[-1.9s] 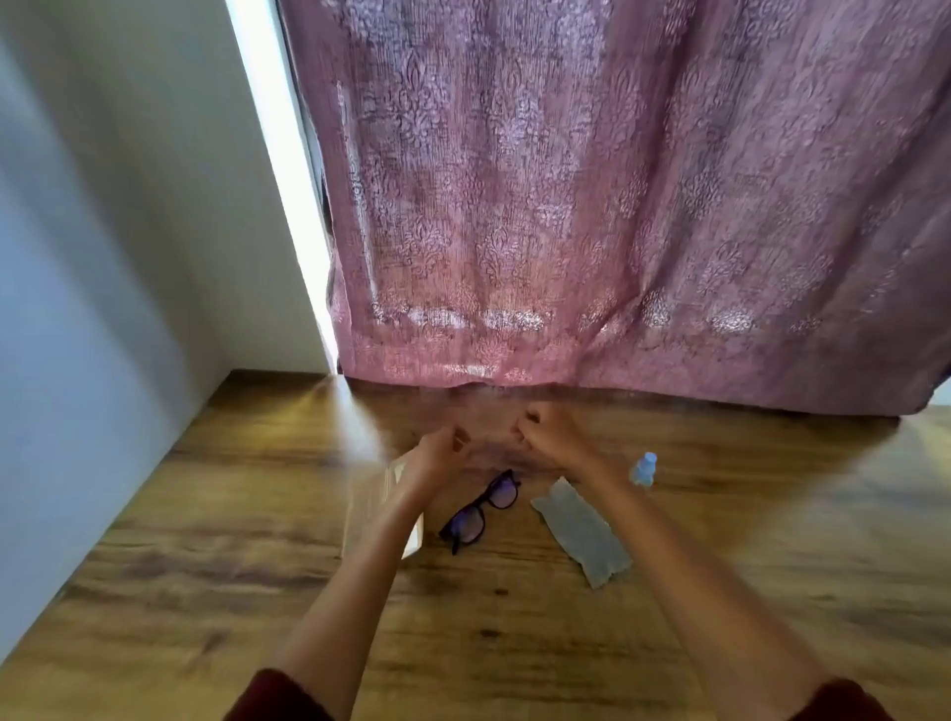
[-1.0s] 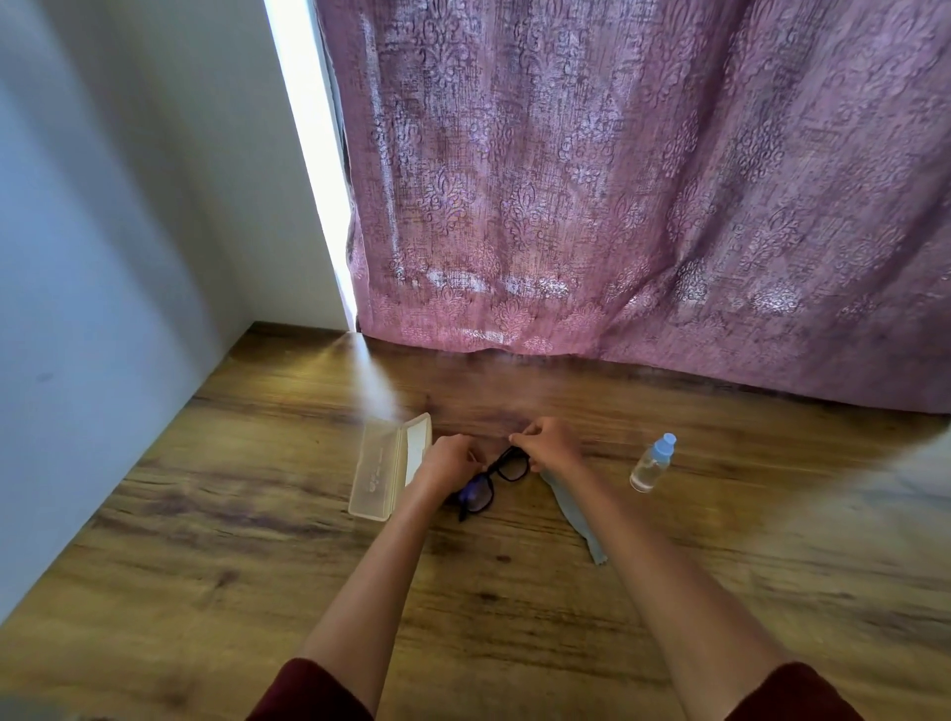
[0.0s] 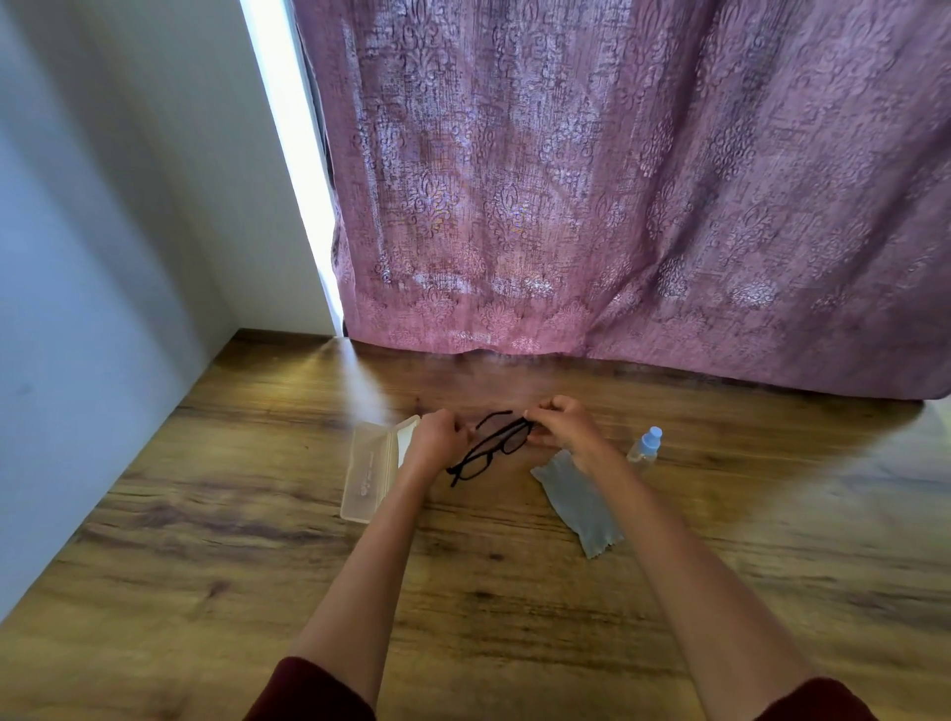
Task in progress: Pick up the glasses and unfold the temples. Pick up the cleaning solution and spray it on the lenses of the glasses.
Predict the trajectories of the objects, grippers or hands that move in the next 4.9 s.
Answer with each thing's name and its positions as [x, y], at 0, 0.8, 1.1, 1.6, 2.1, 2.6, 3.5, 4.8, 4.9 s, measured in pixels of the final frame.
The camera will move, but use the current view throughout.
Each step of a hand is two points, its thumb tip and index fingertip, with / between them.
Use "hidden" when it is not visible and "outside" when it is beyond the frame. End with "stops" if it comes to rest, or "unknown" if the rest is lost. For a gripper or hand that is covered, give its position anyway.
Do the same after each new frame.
black-framed glasses: [495, 447] [494, 448] [494, 434] [511, 408] [513, 398] [525, 395] [549, 387] [511, 391] [508, 392]
small clear spray bottle with blue top: [645, 449] [645, 449] [645, 449] [645, 449] [645, 449] [645, 449] [660, 454] [493, 396] [491, 394]
left hand: [468, 427]/[456, 443] [434, 405]/[425, 385] [427, 403]/[441, 399] [446, 407]/[454, 362] [457, 405]/[470, 379] [469, 408]/[474, 392] [487, 391]/[498, 379] [465, 401]/[468, 386] [464, 402]/[468, 387]
right hand: [523, 413]/[531, 412] [511, 428]/[519, 435] [528, 396]/[535, 405] [535, 382]/[545, 393] [541, 371]/[554, 378] [554, 371]/[561, 374] [627, 449]/[656, 416] [526, 391]/[518, 369] [518, 395]/[515, 374]

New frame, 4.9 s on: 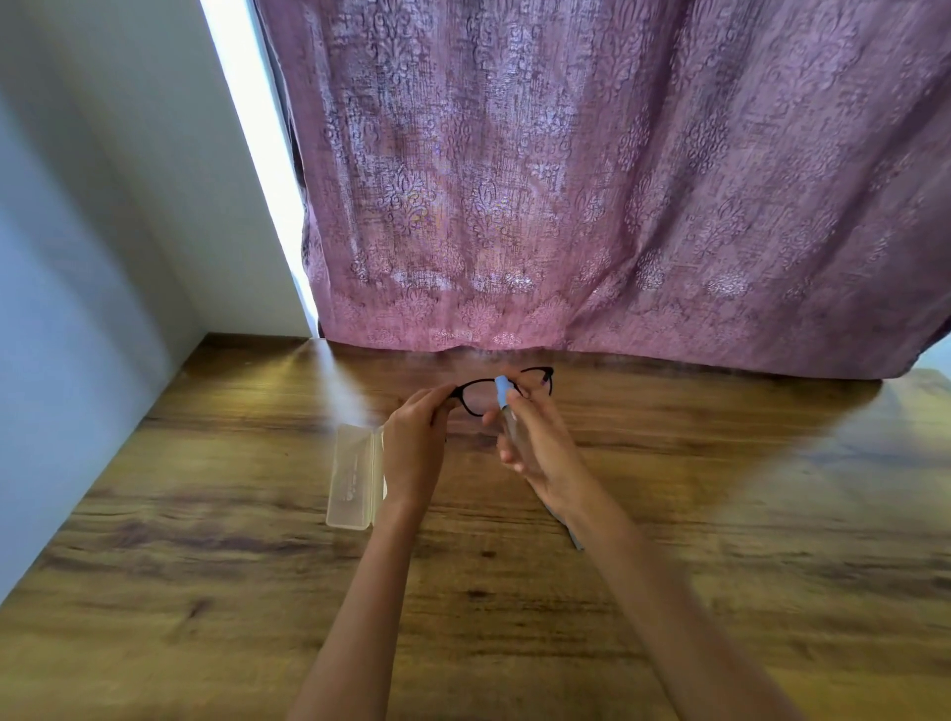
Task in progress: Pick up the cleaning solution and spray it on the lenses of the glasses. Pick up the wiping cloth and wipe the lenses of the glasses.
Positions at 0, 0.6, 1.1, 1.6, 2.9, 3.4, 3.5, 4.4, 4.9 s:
small clear spray bottle with blue top: [507, 404] [504, 397] [505, 398] [507, 396] [545, 390] [600, 385] [614, 396] [626, 428] [623, 436]
right hand: [505, 392]/[501, 371] [495, 413]/[490, 367] [494, 414]/[489, 364] [492, 410]/[490, 364] [544, 408]/[530, 359] [585, 391]/[596, 357] [601, 400]/[615, 366] [603, 436]/[621, 425] [538, 444]/[549, 447]

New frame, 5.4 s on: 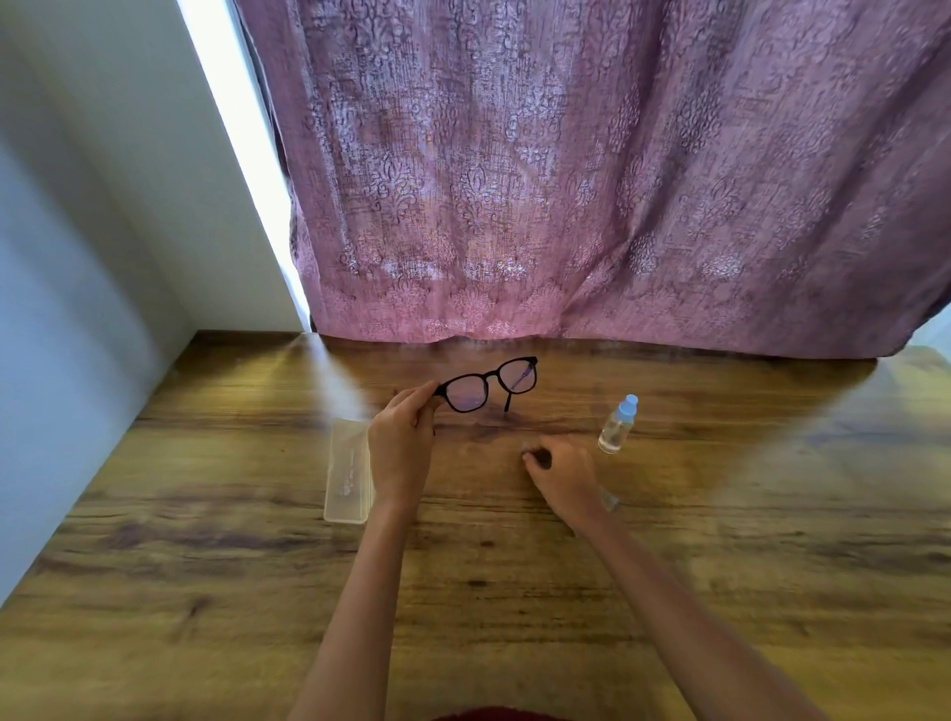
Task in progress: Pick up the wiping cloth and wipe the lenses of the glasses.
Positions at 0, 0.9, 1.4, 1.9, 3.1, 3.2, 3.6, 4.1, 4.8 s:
grey wiping cloth: [582, 494] [478, 411] [481, 405] [473, 394] [474, 394] [465, 391] [473, 390] [477, 405] [472, 390]
right hand: [527, 451]/[527, 449] [479, 401]/[472, 382] [485, 404]/[475, 381] [482, 394]/[473, 372] [482, 409]/[474, 388] [469, 418]/[461, 395] [482, 400]/[474, 380] [478, 397]/[469, 377] [475, 408]/[469, 386]

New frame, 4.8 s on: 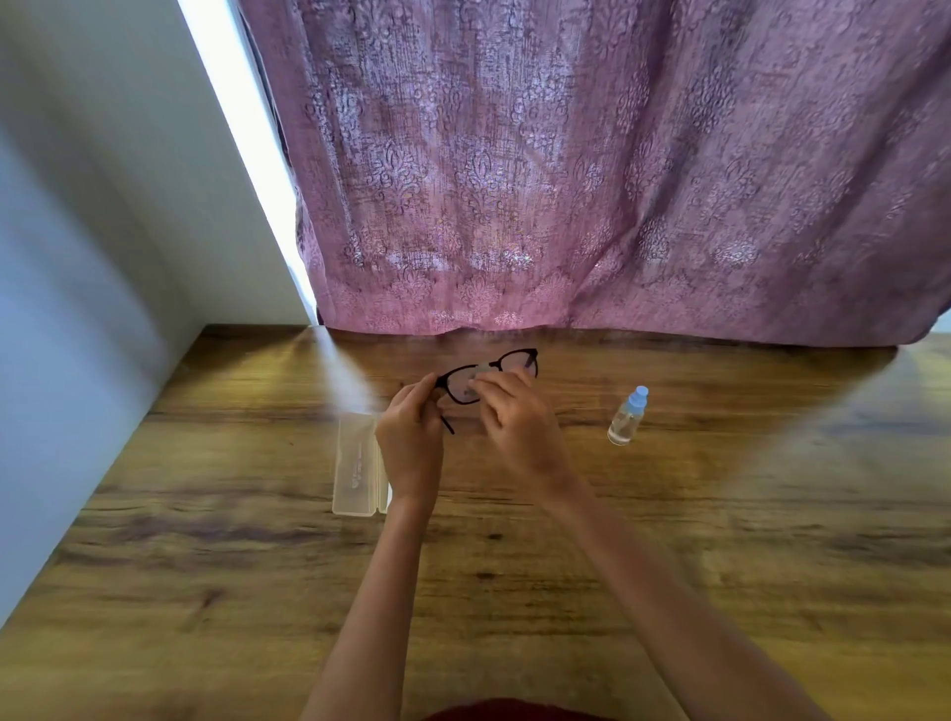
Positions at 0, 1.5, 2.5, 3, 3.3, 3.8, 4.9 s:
black-framed glasses: [489, 369] [480, 363] [480, 368] [484, 367] [483, 365] [476, 367] [469, 367]
grey wiping cloth: [477, 385] [463, 414] [531, 387] [526, 399] [524, 395] [517, 398] [504, 380]
left hand: [429, 399]/[433, 373] [422, 400]/[427, 372] [419, 403]/[422, 375] [419, 397]/[423, 372] [415, 399]/[424, 365] [466, 362]/[471, 370] [464, 365]/[472, 382]
right hand: [482, 402]/[475, 380] [467, 395]/[458, 372] [542, 355]/[534, 341] [531, 367]/[538, 357] [531, 363]/[535, 356] [520, 366]/[522, 357] [513, 378]/[503, 363]

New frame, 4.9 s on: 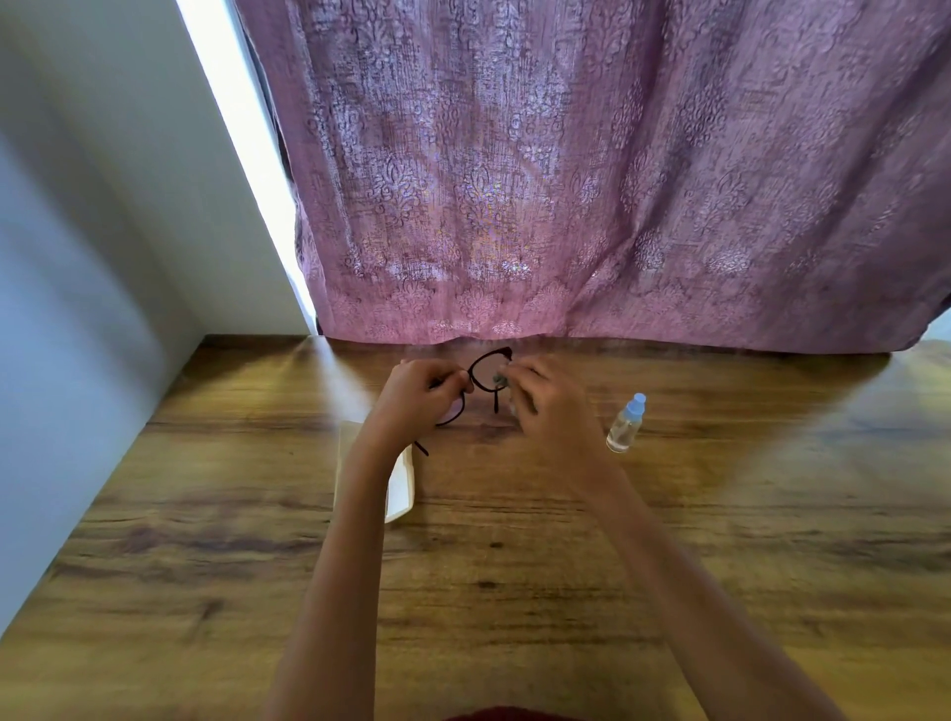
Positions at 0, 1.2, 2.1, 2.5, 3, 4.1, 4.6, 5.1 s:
grey wiping cloth: [504, 388] [503, 426] [511, 397] [512, 380] [509, 379] [509, 379] [506, 374] [498, 407]
right hand: [513, 387]/[503, 371] [491, 387]/[492, 365] [501, 386]/[501, 363] [508, 369]/[510, 347] [506, 367]/[506, 351] [504, 368]/[501, 358] [505, 362]/[504, 350] [494, 363]/[492, 350]

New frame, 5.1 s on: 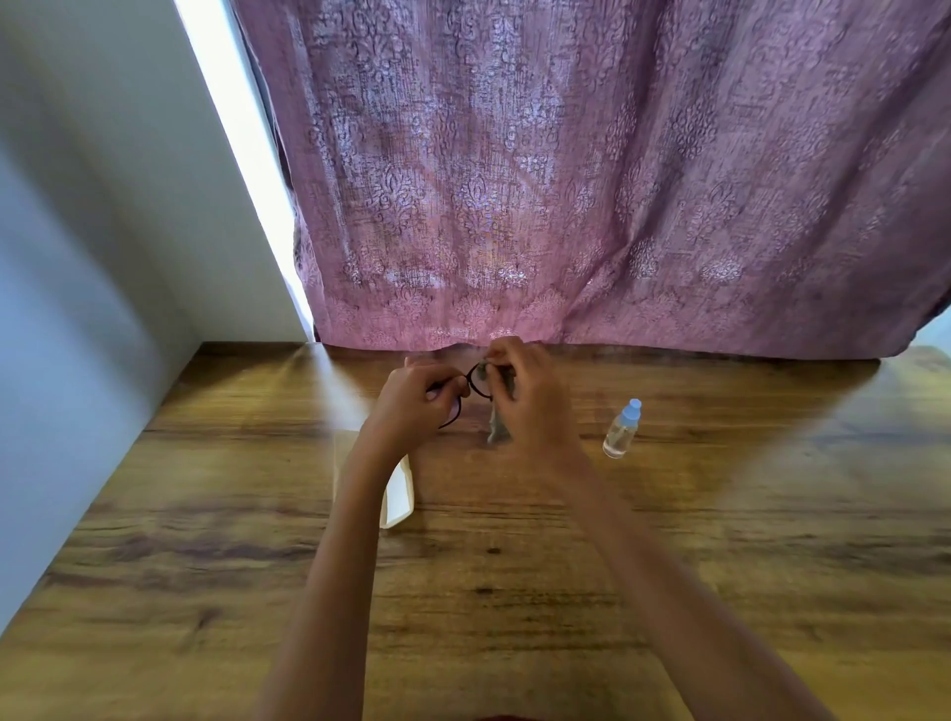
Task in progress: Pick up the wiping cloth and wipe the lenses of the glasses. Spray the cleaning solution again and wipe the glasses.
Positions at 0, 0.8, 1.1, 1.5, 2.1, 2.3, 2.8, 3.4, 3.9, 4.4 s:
grey wiping cloth: [496, 412] [503, 391] [489, 427] [501, 406] [500, 400] [491, 425] [494, 428] [505, 420] [555, 427] [547, 454]
right hand: [492, 369]/[490, 356] [506, 382]/[504, 369] [480, 383]/[480, 371] [498, 394]/[495, 382] [497, 389]/[497, 377] [486, 386]/[484, 373] [480, 393]/[478, 383] [494, 392]/[494, 382] [554, 416]/[550, 406] [545, 449]/[540, 442]

